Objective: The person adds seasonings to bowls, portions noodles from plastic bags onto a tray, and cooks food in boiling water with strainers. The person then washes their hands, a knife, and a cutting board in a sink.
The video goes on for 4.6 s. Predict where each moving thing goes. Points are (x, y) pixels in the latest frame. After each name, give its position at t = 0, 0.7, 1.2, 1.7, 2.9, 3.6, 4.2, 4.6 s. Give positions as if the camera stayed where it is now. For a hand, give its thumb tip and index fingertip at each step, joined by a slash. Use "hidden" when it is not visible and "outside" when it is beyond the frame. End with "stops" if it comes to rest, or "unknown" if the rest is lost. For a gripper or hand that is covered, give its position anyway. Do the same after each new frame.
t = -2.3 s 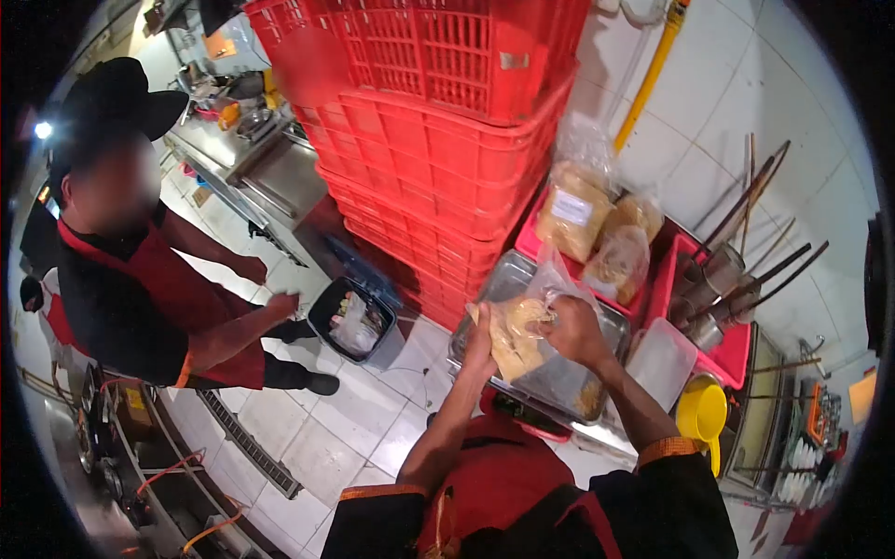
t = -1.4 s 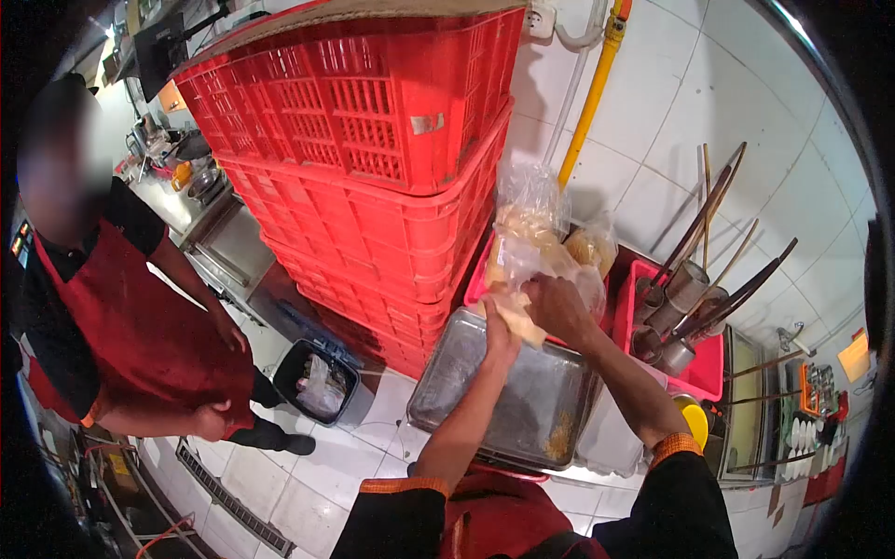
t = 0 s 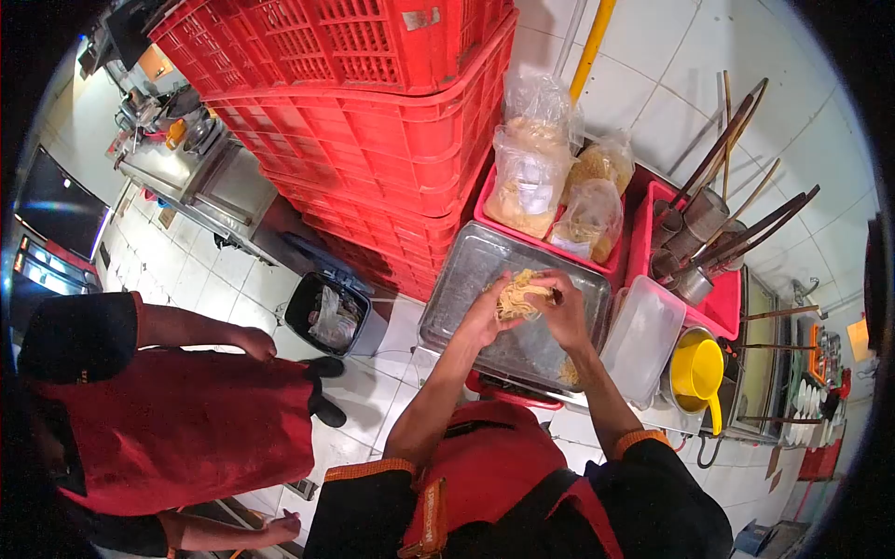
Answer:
portion of yellow noodles: (520, 295) (539, 291) (551, 293) (550, 300) (534, 304) (548, 300) (552, 298) (527, 300)
left hand: (505, 275)/(521, 283) (523, 282)/(531, 283) (530, 278)/(542, 282) (526, 311)/(533, 289) (517, 294)/(525, 271) (545, 297)/(551, 282) (562, 284)/(565, 273) (505, 276)/(508, 264)
right hand: (526, 299)/(532, 283) (550, 301)/(560, 287) (572, 294)/(581, 279) (561, 305)/(574, 285) (543, 323)/(553, 303) (563, 305)/(568, 287) (577, 294)/(585, 280) (539, 319)/(553, 291)

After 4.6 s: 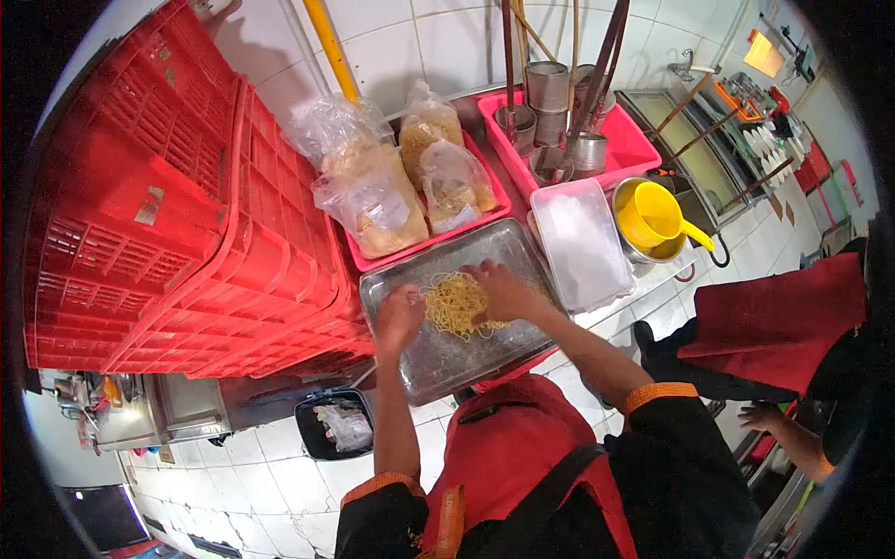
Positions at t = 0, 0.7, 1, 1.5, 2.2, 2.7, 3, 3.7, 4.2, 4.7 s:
portion of yellow noodles: (456, 303) (463, 302) (469, 309) (448, 306) (670, 318) (744, 288) (765, 260) (741, 181) (721, 193) hidden
left hand: (422, 300)/(416, 288) (452, 290)/(444, 279) (452, 288)/(454, 285) (417, 281)/(446, 273) (692, 322)/(685, 294) (671, 250)/(661, 242) (662, 211)/(651, 207) (648, 168)/(639, 165) (653, 167)/(643, 164) (599, 203)/(590, 198)
right hand: (479, 309)/(470, 278) (466, 316)/(463, 273) (470, 322)/(463, 286) (459, 320)/(451, 277) (660, 295)/(652, 292) (758, 288)/(749, 272) (776, 262)/(768, 248) (743, 177)/(739, 176) (740, 178)/(737, 177) (740, 149)/(739, 145)

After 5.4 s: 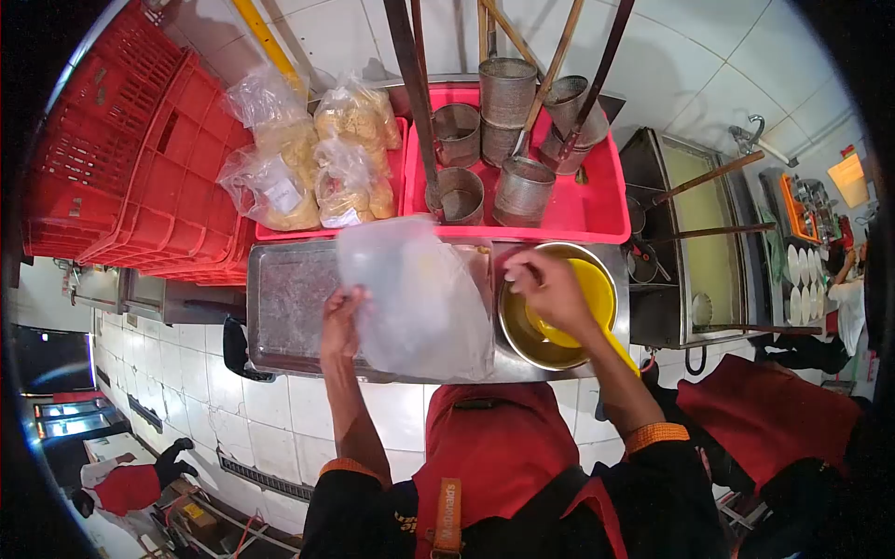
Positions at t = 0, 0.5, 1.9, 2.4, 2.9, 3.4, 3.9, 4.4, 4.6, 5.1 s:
translucent plastic container lid: (406, 296) (364, 348) (322, 328) (326, 327) (437, 304) (434, 315) (437, 313) (451, 312) stops
white cover cloth: hidden (445, 268) (326, 307) (331, 304) (436, 285) (436, 304) (433, 300) hidden hidden hidden
yellow wonton wrapper: hidden hidden (437, 324) (437, 322) (566, 292) (707, 304) (716, 309) stops
thin metal tongs: hidden hidden hidden hidden hidden (728, 270) (728, 270) (738, 251) (826, 292) (782, 325)
left hand: (357, 288)/(361, 284) (322, 318)/(345, 302) (272, 348)/(285, 328) (272, 346)/(285, 323) (375, 293)/(391, 289) (380, 307)/(379, 298) (382, 304)/(391, 299) (391, 286)/(386, 278) (363, 304)/(359, 291) (338, 297)/(318, 293)
right hand: (513, 275)/(511, 266) (457, 291)/(459, 283) (458, 329)/(463, 309) (465, 330)/(465, 317) (584, 287)/(586, 279) (720, 305)/(721, 303) (682, 290)/(689, 274) (677, 258)/(678, 253) (748, 317)/(745, 314) (745, 335)/(743, 337)

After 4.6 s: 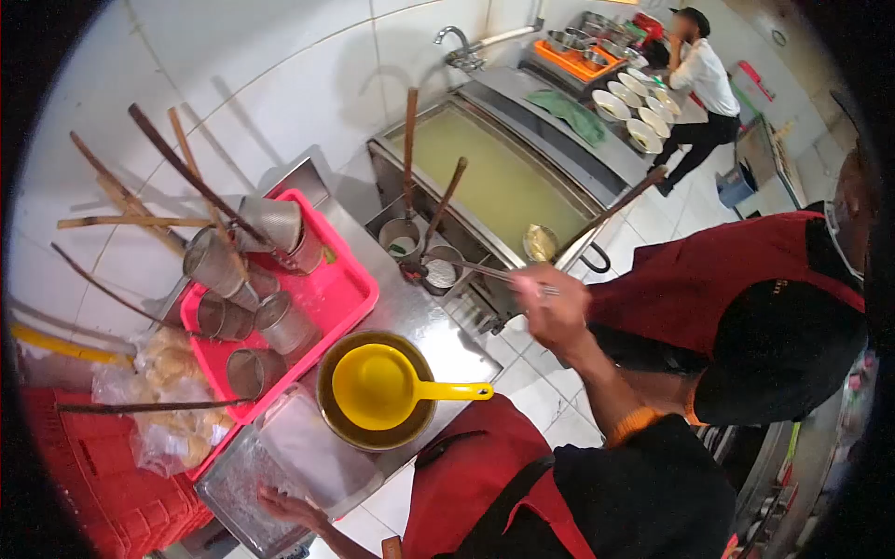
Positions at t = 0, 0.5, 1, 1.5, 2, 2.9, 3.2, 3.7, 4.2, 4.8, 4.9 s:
thin metal tongs: (482, 270) (572, 248) (555, 230) (546, 217) (542, 223) (543, 226) (548, 219) (544, 217) (494, 261) (449, 296) (432, 324)
left hand: (263, 491)/(259, 481) (246, 499)/(238, 501) (248, 509)/(251, 498) (254, 524)/(255, 515) (253, 451)/(269, 462) (219, 360)/(223, 378) (221, 361)/(225, 383) (207, 349)/(214, 368) (246, 269)/(241, 273) (232, 243)/(222, 235) (225, 250)/(217, 249)
right hand: (518, 282)/(515, 280) (577, 253)/(579, 253) (557, 219)/(563, 225) (544, 184)/(555, 194) (539, 191)/(552, 197) (537, 196)/(548, 200) (544, 183)/(552, 194) (537, 192)/(545, 198) (529, 223)/(533, 246) (466, 314)/(469, 293) (472, 334)/(478, 286)

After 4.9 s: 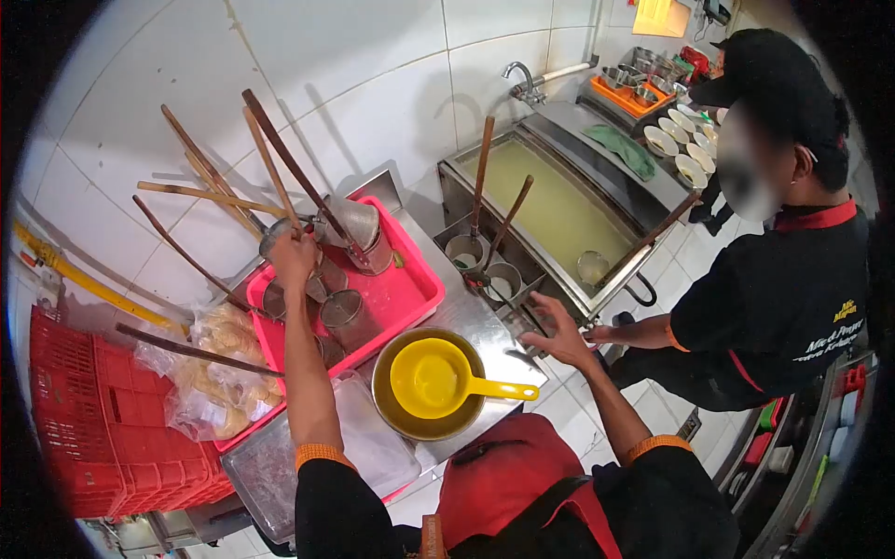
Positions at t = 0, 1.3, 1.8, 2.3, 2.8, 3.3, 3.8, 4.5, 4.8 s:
left hand: (307, 237)/(299, 236) (231, 327)/(230, 325) (222, 325)/(189, 327) (318, 338)/(366, 277) (308, 355)/(346, 302) (292, 372)/(315, 325) (300, 369)/(321, 329) (306, 362)/(324, 321) (299, 369)/(315, 329)
right hand: (526, 337)/(535, 294) (546, 316)/(547, 299) (549, 314)/(550, 295) (474, 348)/(457, 301) (497, 328)/(489, 271) (499, 352)/(522, 292) (524, 343)/(560, 292) (622, 297)/(674, 275) (629, 255)/(680, 239)

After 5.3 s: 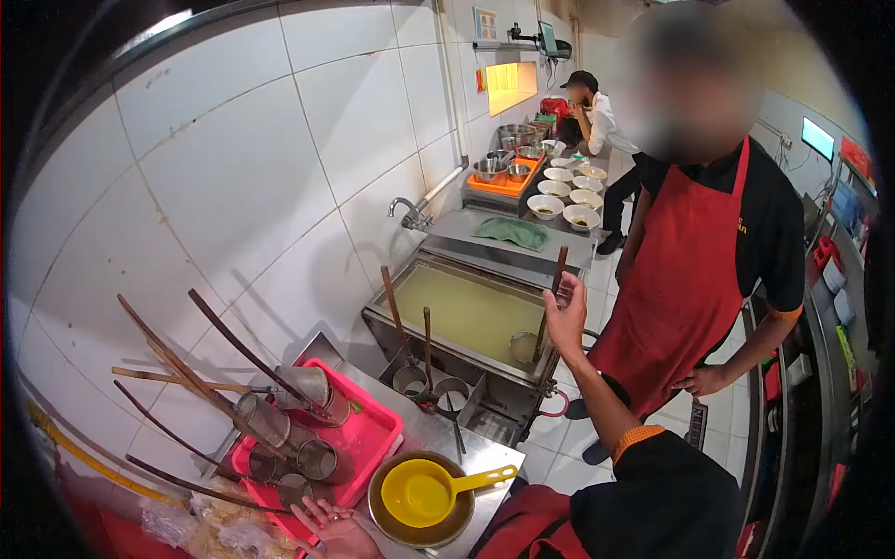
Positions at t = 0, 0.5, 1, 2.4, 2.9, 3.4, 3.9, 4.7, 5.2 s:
left hand: (300, 544)/(295, 503) (310, 548)/(313, 509) outside/(357, 528) outside unknown
right hand: (547, 292)/(566, 275) (546, 398)/(558, 386) (572, 439)/(582, 427) (656, 547)/outside unknown

